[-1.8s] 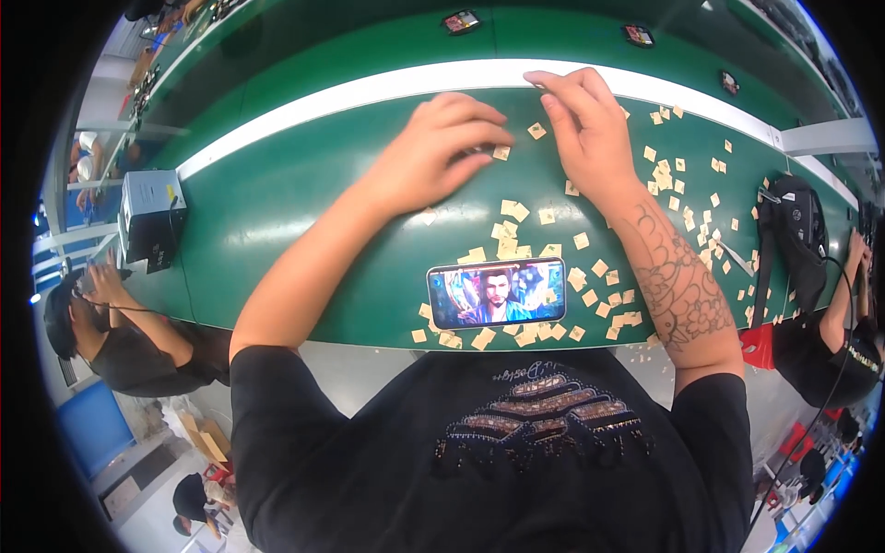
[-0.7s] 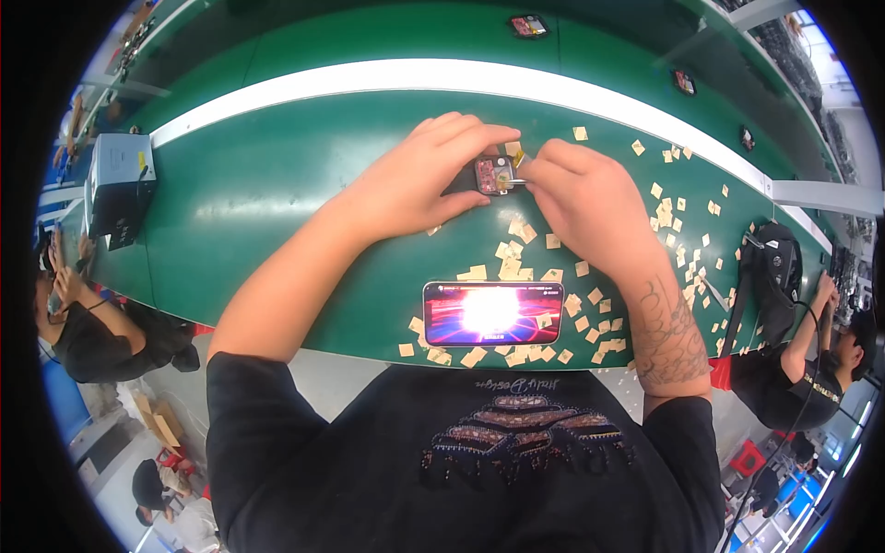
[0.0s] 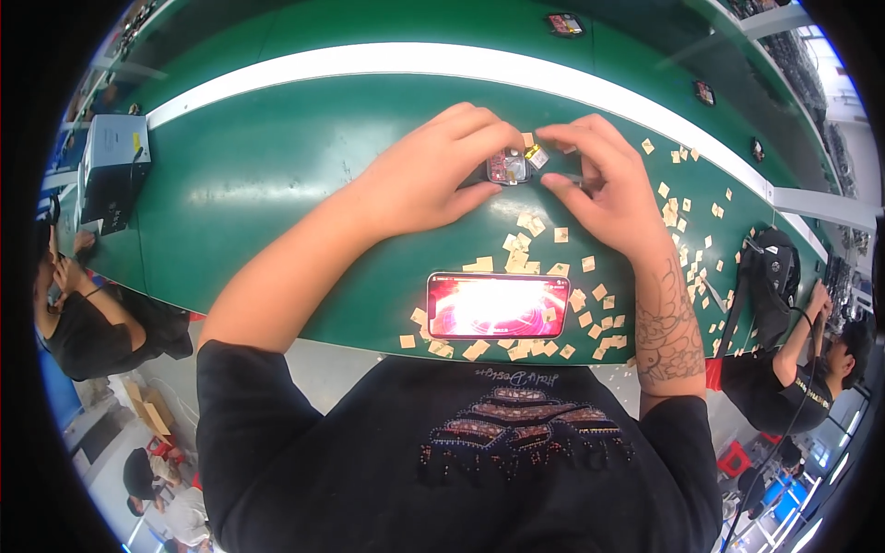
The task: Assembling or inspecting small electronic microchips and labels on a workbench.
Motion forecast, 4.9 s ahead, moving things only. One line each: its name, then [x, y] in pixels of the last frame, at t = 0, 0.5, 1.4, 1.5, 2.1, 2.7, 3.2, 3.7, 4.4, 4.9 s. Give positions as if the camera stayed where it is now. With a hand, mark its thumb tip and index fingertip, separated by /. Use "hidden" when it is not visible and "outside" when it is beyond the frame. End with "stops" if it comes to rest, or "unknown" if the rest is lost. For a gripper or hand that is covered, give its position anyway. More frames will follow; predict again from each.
metal tweezers: [575, 153] [570, 177] [580, 164] [575, 163] [556, 168] stops
left hand: [488, 186]/[518, 149] [491, 184]/[510, 169] [493, 188]/[511, 172] [493, 189]/[512, 172] [493, 185]/[510, 152] [497, 193]/[512, 156] [500, 198]/[511, 158] [495, 198]/[517, 177] [487, 190]/[509, 175] [491, 189]/[517, 169]
right hand: [553, 171]/[547, 146] [551, 177]/[537, 156] [554, 172]/[548, 153] [552, 169]/[545, 151] [531, 175]/[529, 155] [531, 173]/[525, 160] [539, 178]/[539, 167] [541, 178]/[542, 168] [537, 179]/[542, 169] [536, 175]/[542, 161]

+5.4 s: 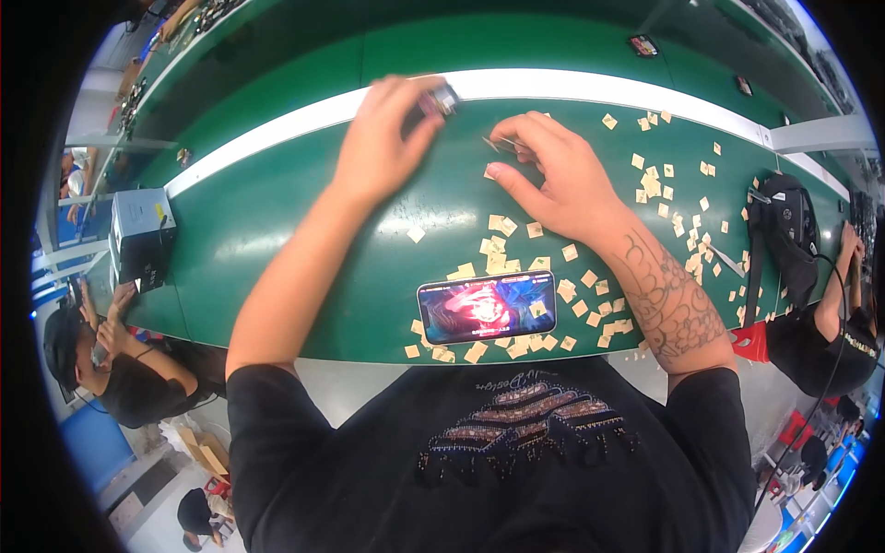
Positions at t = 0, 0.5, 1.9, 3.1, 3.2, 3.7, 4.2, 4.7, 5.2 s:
small smartwatch module with battery: [438, 101] [395, 20] [465, 26] stops
small smartwatch module with battery: [182, 156] [182, 156] hidden [464, 161] [463, 161] [437, 168] [428, 176] [423, 187] [441, 180]
metal tweezers: [509, 145] [506, 140] [496, 154] [524, 137] [522, 137] [512, 162] [523, 164] [549, 165] [548, 166]
left hand: [433, 115]/[443, 81] [398, 28]/[394, 17] [232, 104]/[214, 103] [469, 178]/[483, 117] [468, 180]/[482, 118] [471, 186]/[490, 127] [475, 190]/[488, 135] [472, 192]/[485, 138] [471, 194]/[484, 142]
right hand: [494, 165]/[500, 142] [512, 150]/[509, 145] [503, 158]/[500, 156] [524, 140]/[508, 129] [522, 145]/[506, 135] [524, 169]/[517, 157] [518, 166]/[516, 160] [523, 172]/[519, 162] [528, 188]/[524, 170]

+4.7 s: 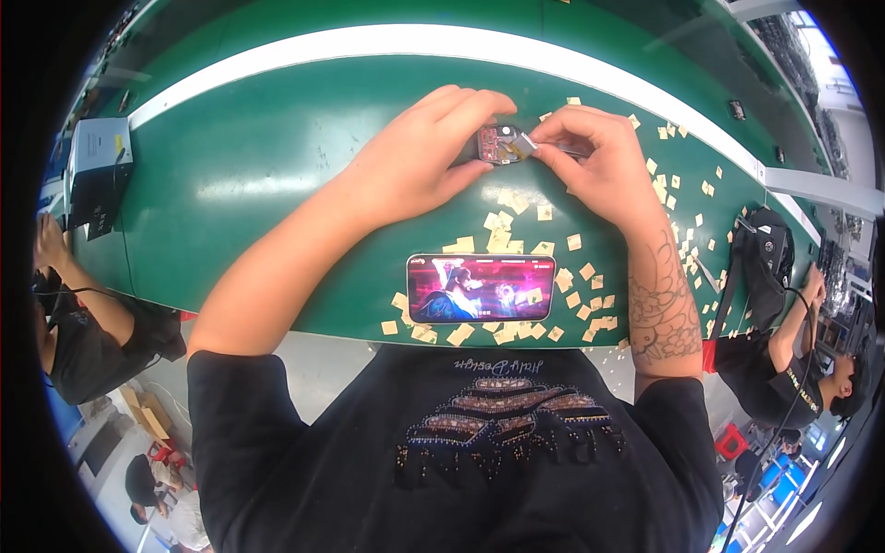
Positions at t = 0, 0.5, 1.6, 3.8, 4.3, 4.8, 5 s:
metal tweezers: [567, 149] [570, 151] [546, 125] [807, 374] [802, 325] [758, 275] [760, 287]
right hand: [536, 150]/[536, 139] [543, 168]/[543, 149] [553, 121]/[534, 125] [819, 412]/[816, 416] [837, 359]/[842, 354] [807, 263]/[813, 252] [809, 281]/[818, 274]

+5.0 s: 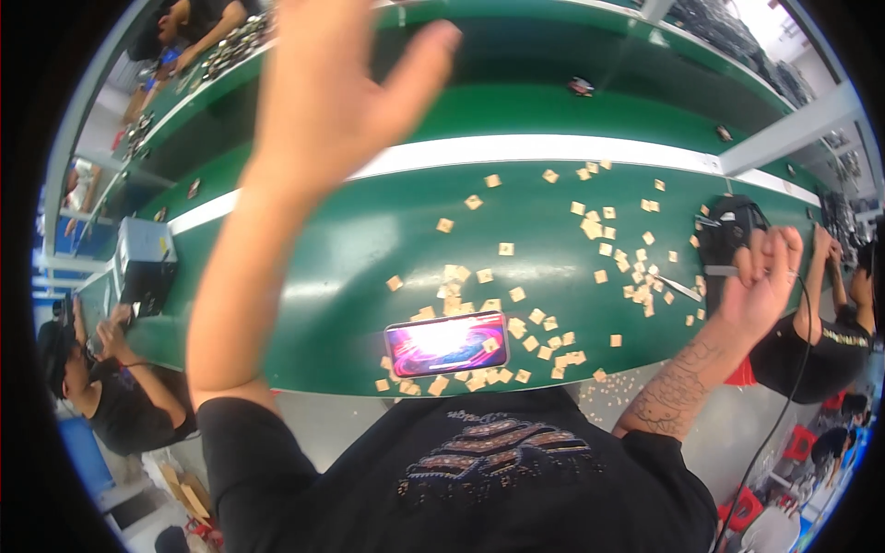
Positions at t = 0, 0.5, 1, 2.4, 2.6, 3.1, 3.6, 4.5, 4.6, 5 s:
small smartwatch module with battery: [194, 188] [194, 188] [194, 188] [194, 188] [194, 188] [194, 188] [194, 188] [309, 185] [317, 192] [382, 238]
metal tweezers: [727, 271] [745, 321] [731, 386] hidden hidden hidden hidden [640, 404] [638, 402] [525, 229]
left hand: [419, 28]/outside [281, 154]/[272, 132] [197, 208]/[182, 206] [195, 208]/[183, 208] [195, 209]/[182, 208] [204, 202]/[189, 195] [227, 188]/[202, 183] [312, 178]/[307, 147] [325, 184]/[323, 152] [447, 221]/[457, 186]
right hand: [778, 237]/[784, 224] [780, 290]/[780, 297] [762, 371]/[759, 379] [606, 351]/[602, 357] [599, 350]/[596, 355] [590, 350]/[589, 356] [572, 346]/[572, 352] [633, 411]/[627, 411] [633, 409]/[627, 409] [539, 237]/[521, 228]

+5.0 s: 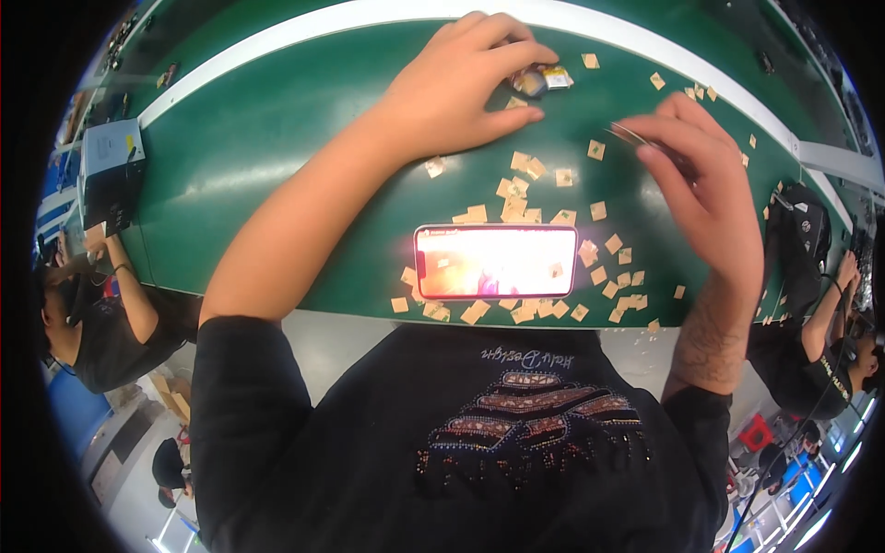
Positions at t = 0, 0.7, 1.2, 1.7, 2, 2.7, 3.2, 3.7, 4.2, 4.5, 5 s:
small smartwatch module with battery: [532, 80] [468, 60] [483, 60] [496, 52] [497, 57] [509, 70] [498, 74] [500, 74] [492, 74] [497, 73] [503, 80]
metal tweezers: [633, 137] [549, 96] [578, 77] [569, 101] [561, 97] [586, 89] [565, 90] [570, 80] [559, 87] [559, 83] [550, 81]
left hand: [519, 97]/[545, 55] [502, 114]/[520, 68] [497, 110]/[521, 58] [491, 113]/[517, 55] [492, 114]/[516, 57] [492, 110]/[509, 87] [496, 111]/[507, 88] [497, 113]/[508, 89] [496, 115]/[511, 77] [498, 115]/[514, 70] [499, 117]/[516, 68]
right hand: [648, 154]/[630, 134] [565, 96]/[562, 85] [569, 91]/[561, 71] [549, 114]/[533, 83] [548, 108]/[536, 81] [556, 94]/[547, 76] [542, 91]/[531, 74] [544, 87]/[537, 68] [535, 95]/[530, 75] [535, 97]/[534, 74] [533, 93]/[527, 80]

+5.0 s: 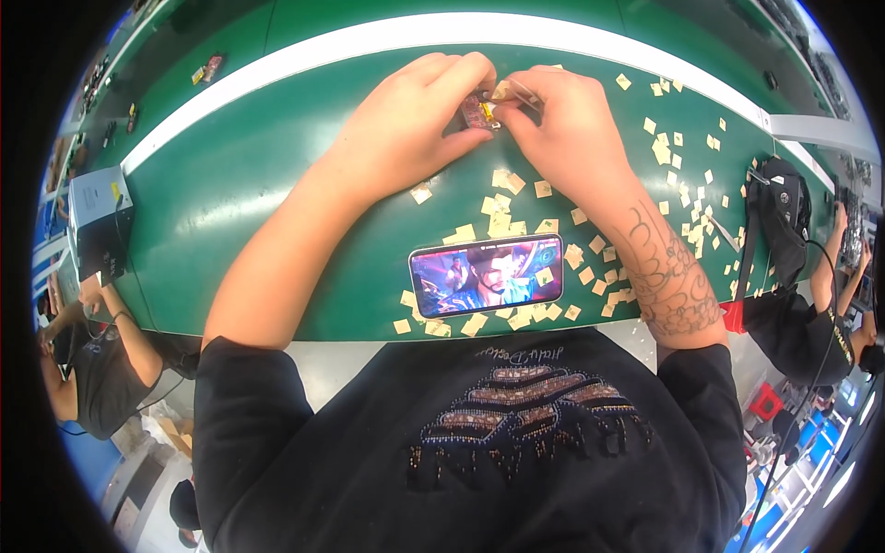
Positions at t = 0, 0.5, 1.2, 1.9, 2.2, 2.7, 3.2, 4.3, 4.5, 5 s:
small smartwatch module with battery: [481, 112] [510, 89] outside stops
small smartwatch module with battery: [213, 68] [213, 68] [213, 68] [245, 51] [227, 70] [482, 104] [474, 121] [480, 125] [487, 116] [492, 122]
metal tweezers: [523, 95] [544, 82] [548, 55] hidden hidden hidden [541, 130] [564, 122] [561, 130] hidden
left hand: [477, 136]/[490, 88] [479, 108]/[485, 76] outside [260, 40]/[246, 22] [260, 48]/[244, 26] [504, 133]/[526, 97] [470, 153]/[503, 83] [485, 143]/[513, 78] [482, 140]/[507, 81] [479, 145]/[495, 102]
right hand: [507, 110]/[501, 97] [505, 96]/[505, 79] [544, 57]/[537, 49] [490, 308]/[460, 243] [479, 307]/[449, 251] [556, 134]/[546, 125] [539, 133]/[531, 115] [543, 126]/[535, 113] [557, 136]/[543, 122] [524, 134]/[518, 114]

